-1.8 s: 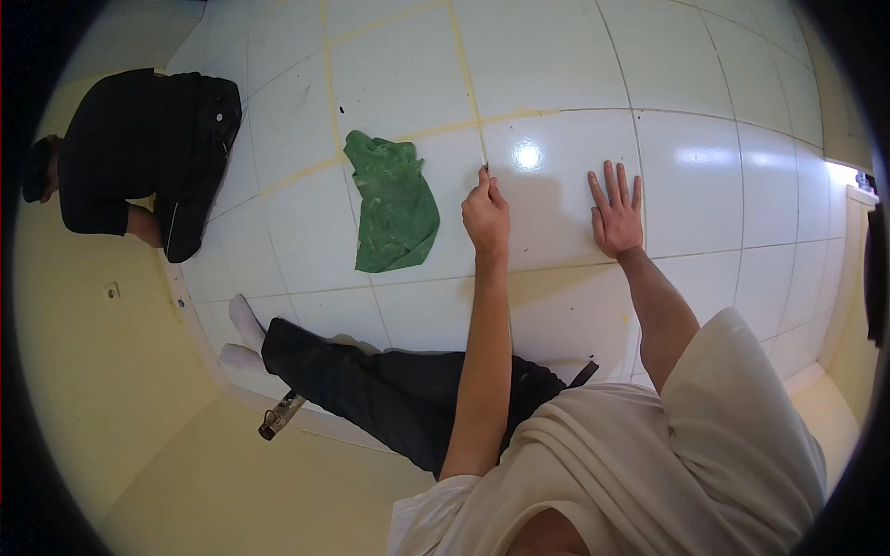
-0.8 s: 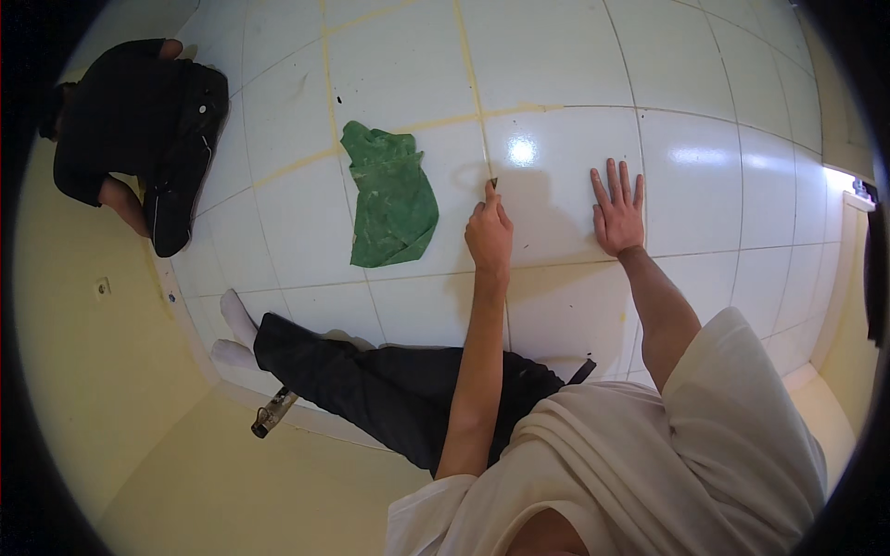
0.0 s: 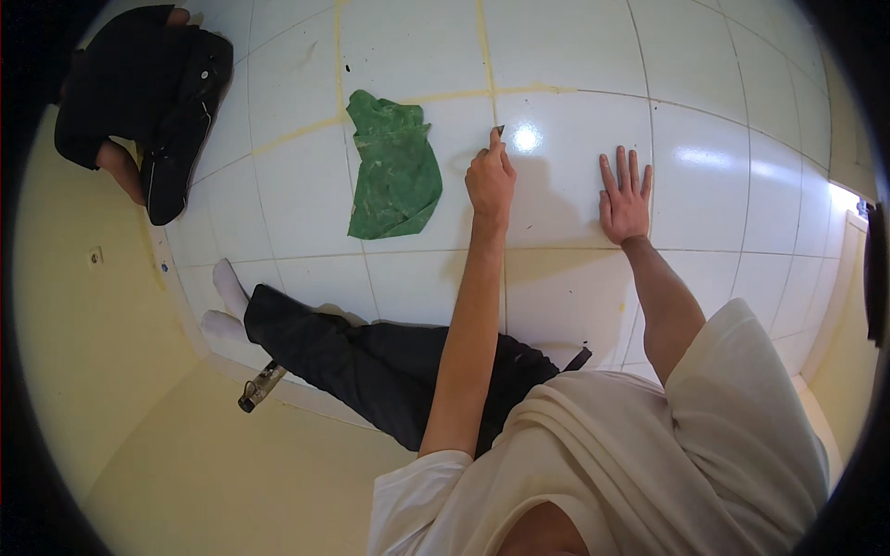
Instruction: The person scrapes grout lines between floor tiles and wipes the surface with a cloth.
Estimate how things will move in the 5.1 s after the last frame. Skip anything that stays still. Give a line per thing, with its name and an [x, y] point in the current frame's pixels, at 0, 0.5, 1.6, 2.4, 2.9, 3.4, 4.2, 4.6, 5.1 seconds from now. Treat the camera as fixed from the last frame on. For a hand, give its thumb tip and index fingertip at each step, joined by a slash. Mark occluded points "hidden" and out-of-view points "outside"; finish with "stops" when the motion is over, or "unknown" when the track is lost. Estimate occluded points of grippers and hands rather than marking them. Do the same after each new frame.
small metal scraper: [499, 135] [506, 223] [501, 215] [501, 232] [503, 250] [507, 248] [499, 253] [499, 247] [503, 241]
left hand: [501, 151]/[494, 132] [507, 234]/[500, 213] [508, 223]/[499, 210] [504, 242]/[497, 228] [506, 261]/[500, 245] [507, 263]/[500, 242] [501, 260]/[493, 244] [500, 257]/[494, 246] [501, 265]/[497, 244]

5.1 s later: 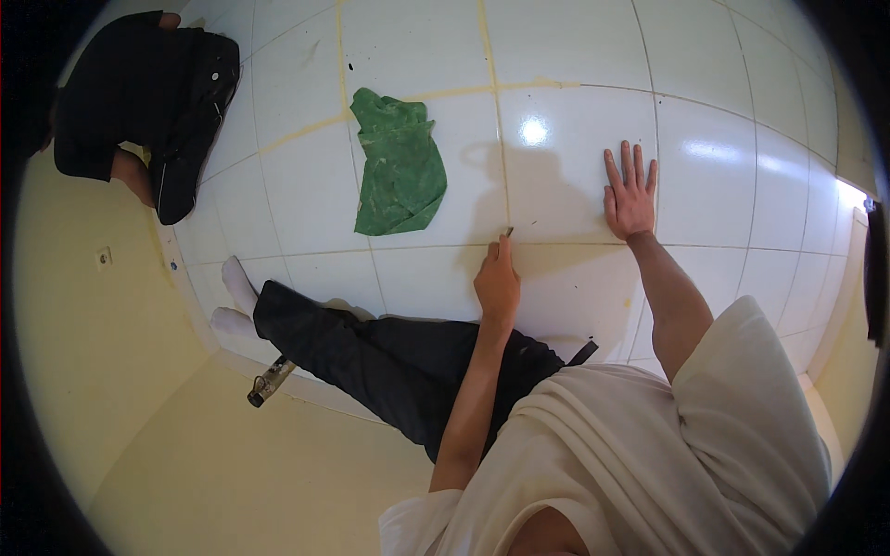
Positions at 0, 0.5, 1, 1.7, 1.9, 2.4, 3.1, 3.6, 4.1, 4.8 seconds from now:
small metal scraper: [508, 235] [510, 225] [512, 238] [496, 227] [503, 242] [505, 225] [499, 170] [497, 116] [564, 166] [561, 167]
left hand: [506, 259]/[502, 238] [516, 243]/[511, 228] [517, 254]/[511, 240] [503, 231]/[500, 231] [506, 248]/[504, 242] [515, 228]/[511, 221] [505, 176]/[500, 169] [499, 134]/[494, 120] [549, 175]/[555, 155] [476, 132]/[464, 133]

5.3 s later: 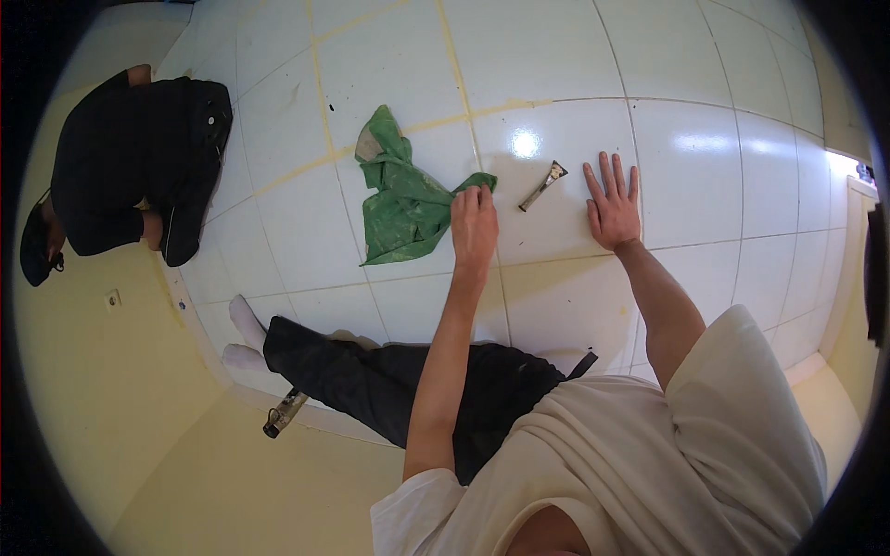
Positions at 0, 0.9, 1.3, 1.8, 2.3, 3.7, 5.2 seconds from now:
small metal scraper: [542, 186] [542, 186] [542, 186] [542, 186] [542, 186] [542, 186] [554, 141]
green cloth: [407, 199] [414, 207] [432, 245] [431, 214] [430, 217] [429, 211] [390, 247]
left hand: [490, 203]/[486, 190] [489, 216]/[487, 185] [503, 296]/[500, 268] [490, 183]/[485, 169] [491, 212]/[488, 210] [441, 151]/[438, 150] [553, 147]/[555, 157]

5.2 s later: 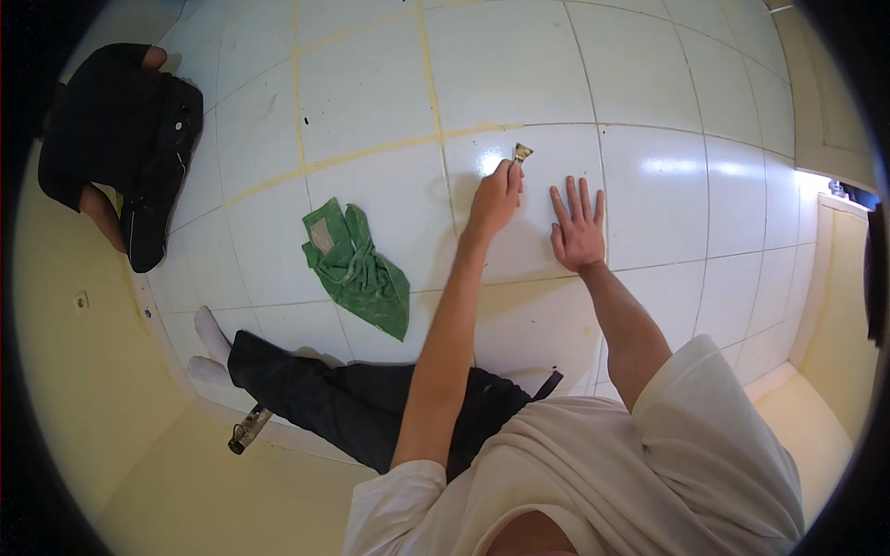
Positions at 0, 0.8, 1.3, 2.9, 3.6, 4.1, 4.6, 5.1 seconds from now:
small metal scraper: [517, 163] [456, 132] [509, 202] [512, 194] [502, 204] [495, 144] [531, 154] [540, 141]
left hand: [516, 169]/[518, 179] [466, 133]/[465, 122] [509, 207]/[504, 200] [520, 198]/[512, 194] [504, 211]/[499, 203] [501, 170]/[492, 138] [534, 161]/[540, 165] [548, 139]/[570, 142]

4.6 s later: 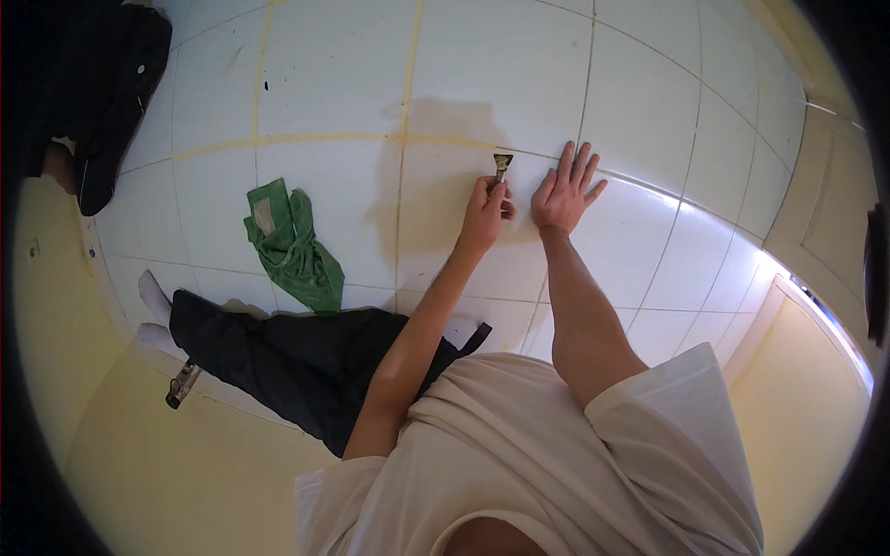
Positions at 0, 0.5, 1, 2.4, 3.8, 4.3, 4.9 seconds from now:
small metal scraper: [499, 175] [514, 170] [517, 171] [489, 163] [493, 162] [470, 154] [436, 147]
left hand: [500, 182]/[505, 185] [522, 166]/[544, 177] [521, 161]/[541, 170] [493, 153]/[510, 153] [499, 153]/[516, 156] [471, 144]/[487, 146] [435, 139]/[453, 137]

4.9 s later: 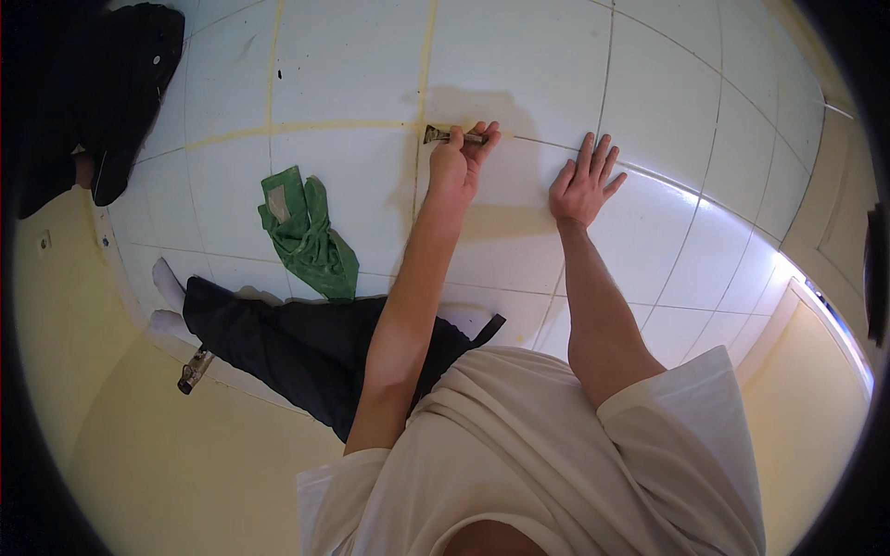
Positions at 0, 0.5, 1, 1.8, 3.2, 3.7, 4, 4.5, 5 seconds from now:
small metal scraper: [453, 136] [465, 140] [448, 145] [468, 146] [469, 157] [455, 150] [445, 142] [414, 145] [409, 137]
left hand: [453, 128]/[470, 126] [465, 132]/[482, 133] [445, 137]/[465, 136] [467, 135]/[484, 139] [465, 145]/[482, 154] [457, 143]/[472, 147] [449, 135]/[465, 139] [416, 157]/[416, 145] [405, 145]/[414, 131]

